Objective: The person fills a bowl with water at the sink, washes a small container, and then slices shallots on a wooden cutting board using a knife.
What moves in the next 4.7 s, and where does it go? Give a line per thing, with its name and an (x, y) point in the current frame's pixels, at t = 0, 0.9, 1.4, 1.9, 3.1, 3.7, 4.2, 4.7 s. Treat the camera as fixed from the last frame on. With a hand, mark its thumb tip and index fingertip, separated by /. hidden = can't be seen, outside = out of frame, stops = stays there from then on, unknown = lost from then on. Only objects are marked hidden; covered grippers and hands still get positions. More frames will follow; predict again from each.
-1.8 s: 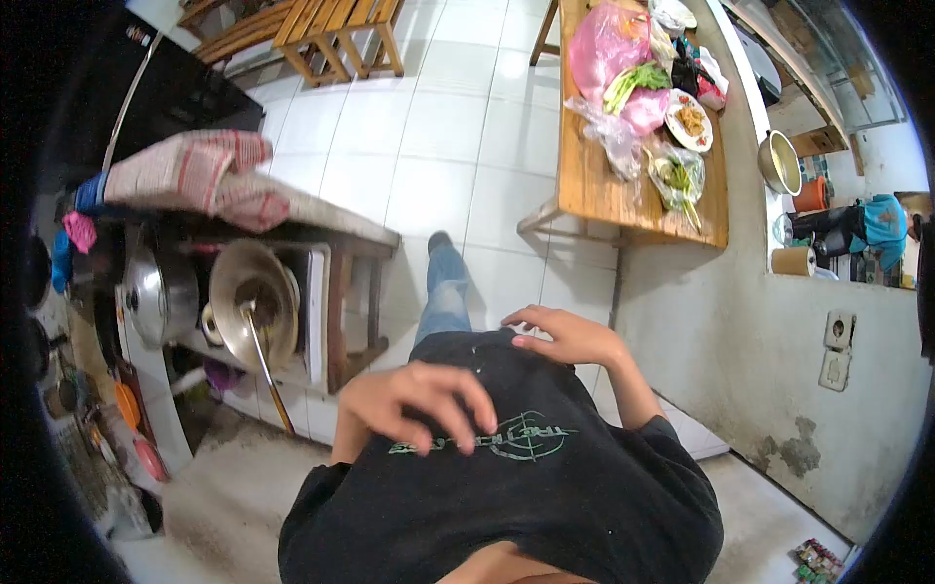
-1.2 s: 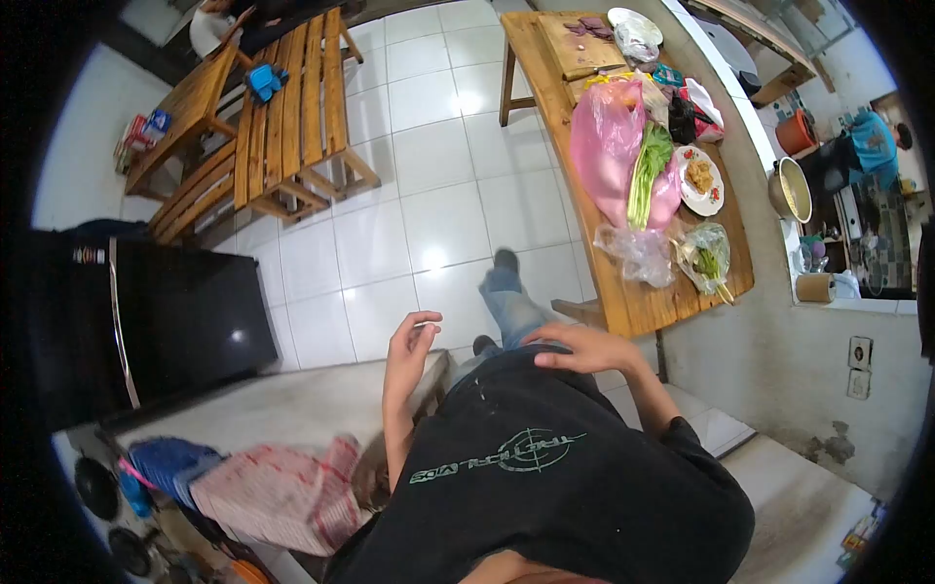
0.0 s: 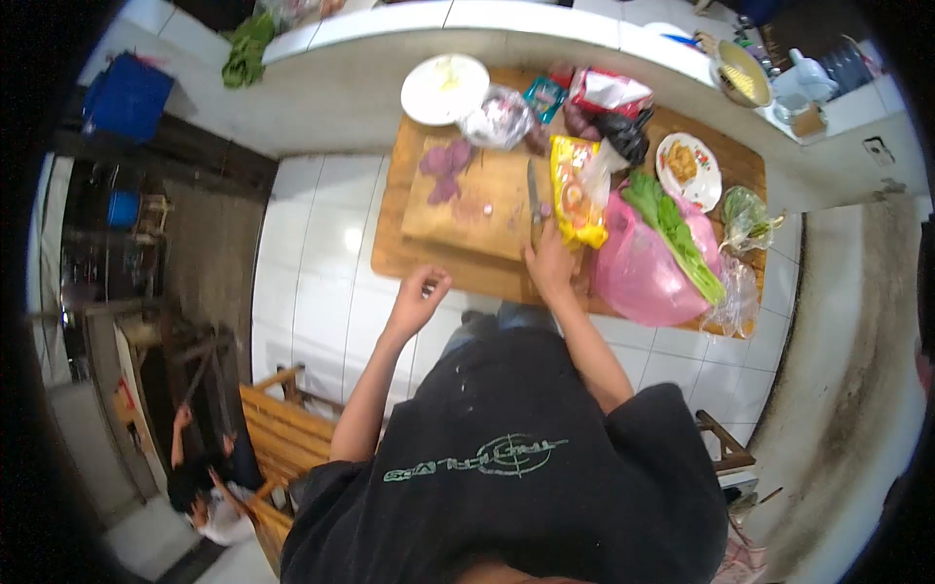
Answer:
kitchen knife with wooden handle: (535, 204) (587, 153) (518, 146) (511, 155) (500, 175) stops
small peeled shallot: hidden (524, 153) (483, 149) (496, 145) (502, 149) stops
left hand: (448, 281)/(443, 279) (521, 167)/(519, 142) (478, 160)/(480, 146) (496, 148)/(496, 142) stops
right hand: (525, 243)/(550, 221) (597, 177)/(587, 165) (520, 158)/(506, 170) (515, 164)/(500, 171) (494, 180)/(500, 183) stops

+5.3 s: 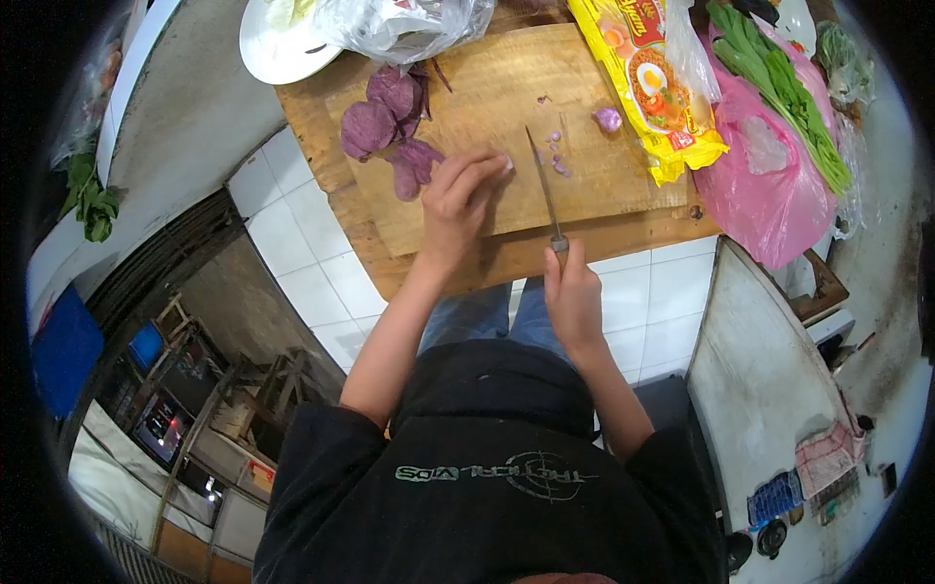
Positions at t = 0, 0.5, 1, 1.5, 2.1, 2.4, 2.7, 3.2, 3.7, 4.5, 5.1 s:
kitchen knife with wooden handle: (554, 222) (533, 226) (534, 223) (524, 214) (533, 216) (524, 222) (521, 220) (536, 230) (526, 224) (518, 213) (542, 225)
right hand: (544, 254)/(561, 251) (527, 261)/(544, 256) (527, 257)/(545, 254) (520, 247)/(538, 242) (526, 249)/(542, 244) (520, 255)/(536, 249) (517, 254)/(535, 249) (534, 257)/(549, 255) (522, 257)/(537, 252) (516, 245)/(535, 240) (538, 256)/(553, 254)

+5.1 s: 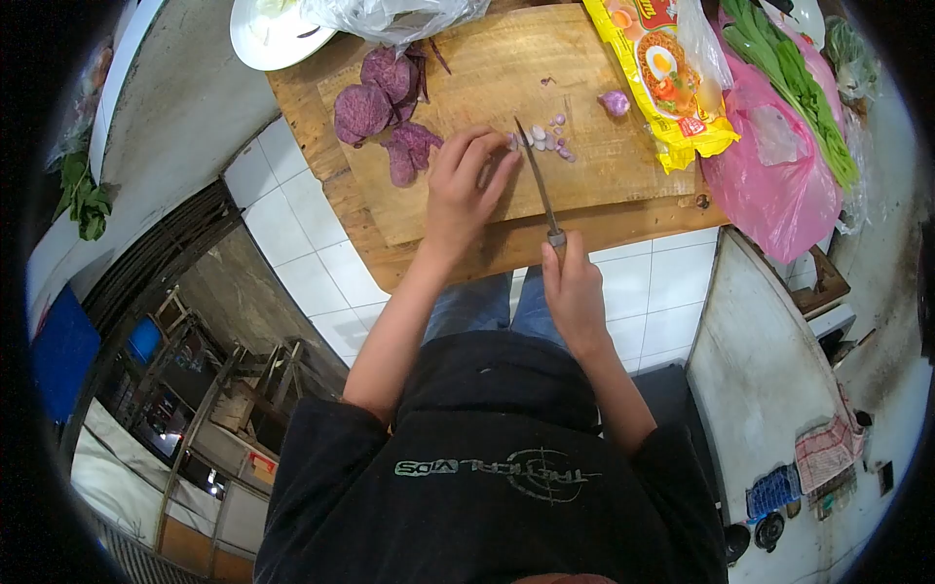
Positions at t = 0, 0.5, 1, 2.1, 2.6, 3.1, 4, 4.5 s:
kitchen knife with wooden handle: (549, 215) (545, 216) (548, 220) (552, 225) (539, 222) (547, 227) (531, 225) (542, 235)
small peeled shallot: (511, 142) (510, 139) (504, 145) (508, 158) stops
left hand: (510, 158)/(505, 140) (505, 158)/(497, 142) (419, 212)/(451, 223) (500, 163)/(498, 152) stops
right hand: (544, 248)/(560, 247) (542, 249)/(557, 245) (544, 255)/(556, 252) (546, 258)/(559, 256) (533, 255)/(550, 253) (543, 259)/(559, 256) (526, 257)/(545, 249) (537, 267)/(553, 267)

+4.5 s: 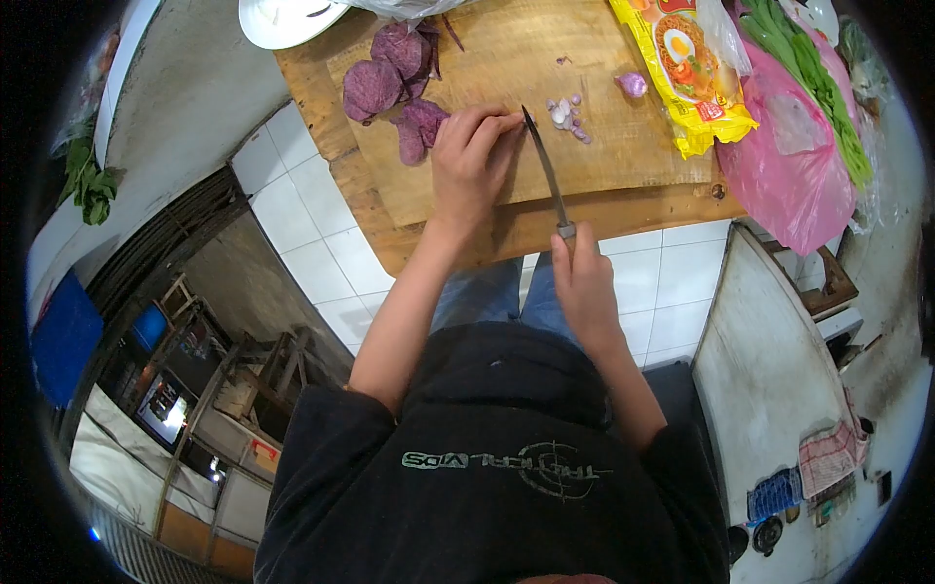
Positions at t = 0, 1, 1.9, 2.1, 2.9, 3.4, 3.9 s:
kitchen knife with wooden handle: (560, 206) (576, 205) (553, 200) (549, 194) (582, 201) (585, 198) (570, 196)
small peeled shallot: (522, 121) (523, 132) (519, 122) (521, 127) (548, 122) (536, 119) (533, 120)
left hand: (514, 132)/(514, 117) (521, 146)/(517, 134) (512, 140)/(514, 124) (510, 142)/(515, 126) (543, 131)/(539, 117) (534, 127)/(527, 117) (528, 129)/(521, 117)
right hand: (554, 239)/(570, 239) (571, 240)/(583, 238) (547, 235)/(564, 230) (544, 228)/(563, 224) (580, 233)/(591, 235) (580, 231)/(594, 232) (568, 230)/(584, 229)

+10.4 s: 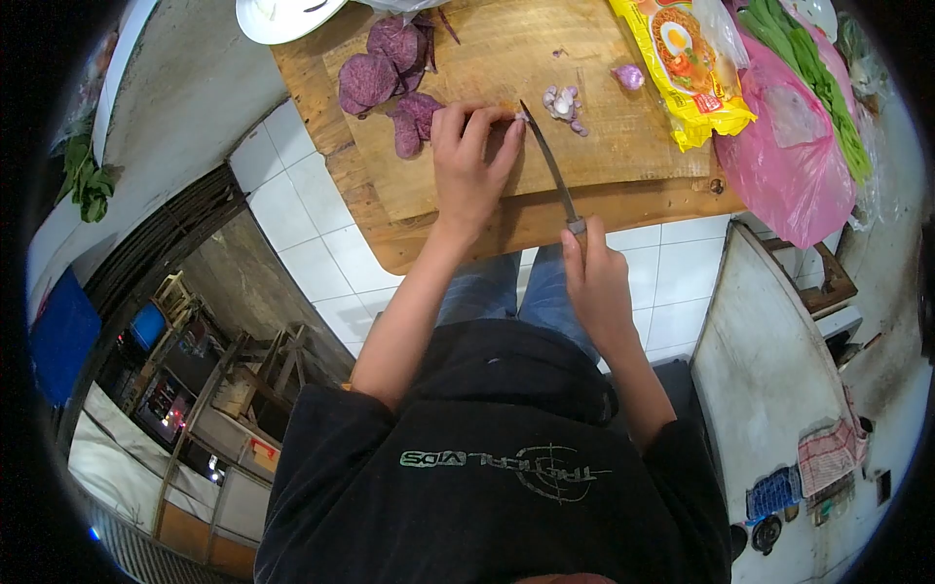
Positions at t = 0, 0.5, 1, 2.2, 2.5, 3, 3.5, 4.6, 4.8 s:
left hand: (517, 126)/(506, 116) (515, 125)/(510, 115) (523, 123)/(514, 107) stops
right hand: (563, 236)/(580, 234) (564, 225)/(581, 221) (570, 227)/(583, 228) (564, 219)/(579, 221) (569, 224)/(581, 225) (570, 228)/(577, 231) (567, 228)/(580, 229) (580, 227)/(592, 227) (578, 233)/(592, 234)

